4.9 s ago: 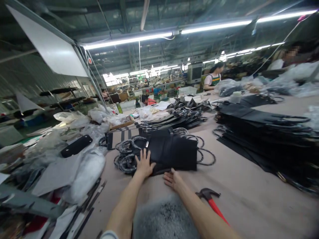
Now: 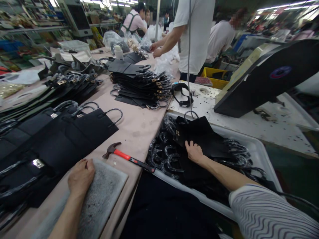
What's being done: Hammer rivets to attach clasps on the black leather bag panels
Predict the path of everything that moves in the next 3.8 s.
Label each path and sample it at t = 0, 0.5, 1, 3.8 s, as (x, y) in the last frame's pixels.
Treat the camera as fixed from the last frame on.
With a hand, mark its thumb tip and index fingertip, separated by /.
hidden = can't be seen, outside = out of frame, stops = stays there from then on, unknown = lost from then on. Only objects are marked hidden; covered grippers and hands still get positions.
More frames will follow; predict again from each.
bunch of black bag panels with striped backing: (199, 138) (153, 117) (23, 59) (83, 144)
left hand: (90, 161)/(90, 162) (89, 166)/(92, 165) (90, 168)/(93, 163) (107, 177)/(103, 167)

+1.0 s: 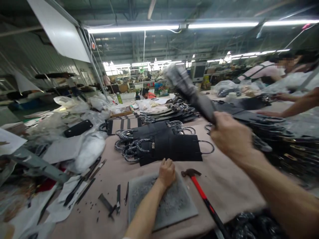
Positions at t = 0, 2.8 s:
bunch of black bag panels with striped backing: (199, 101) (181, 150)
left hand: (173, 168)/(175, 167) (182, 188)/(182, 177)
right hand: (206, 129)/(203, 118) outside

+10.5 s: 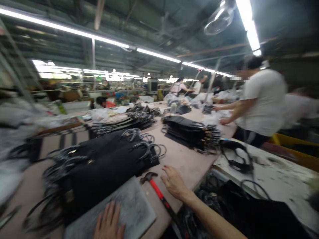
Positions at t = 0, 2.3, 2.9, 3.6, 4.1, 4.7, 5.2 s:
black leather bag panel with handles and clasp: (102, 176) (102, 176) (102, 176) (102, 176) (102, 176) (131, 212) (126, 174)

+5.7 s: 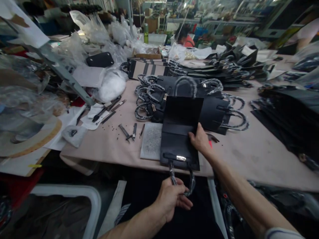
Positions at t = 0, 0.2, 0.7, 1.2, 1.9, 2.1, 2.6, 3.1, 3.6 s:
metal sliding gauge: (125, 133) (125, 133) (125, 133) (125, 133) (126, 135) (124, 133) (139, 149) (140, 150) (136, 148)
left hand: (186, 189)/(181, 182) (187, 185)/(182, 181) (184, 174)/(179, 171) (184, 180)/(180, 182) (129, 132)/(125, 135) (128, 132)/(125, 134) (143, 144)/(139, 146) (146, 144)/(140, 146) (138, 143)/(137, 144)
right hand: (191, 128)/(195, 122) (189, 137)/(192, 127) (186, 131)/(188, 122) (186, 138)/(186, 130) (186, 135)/(187, 127) (190, 134)/(191, 126) (201, 154)/(201, 148) (197, 150)/(198, 145) (183, 150)/(184, 143)

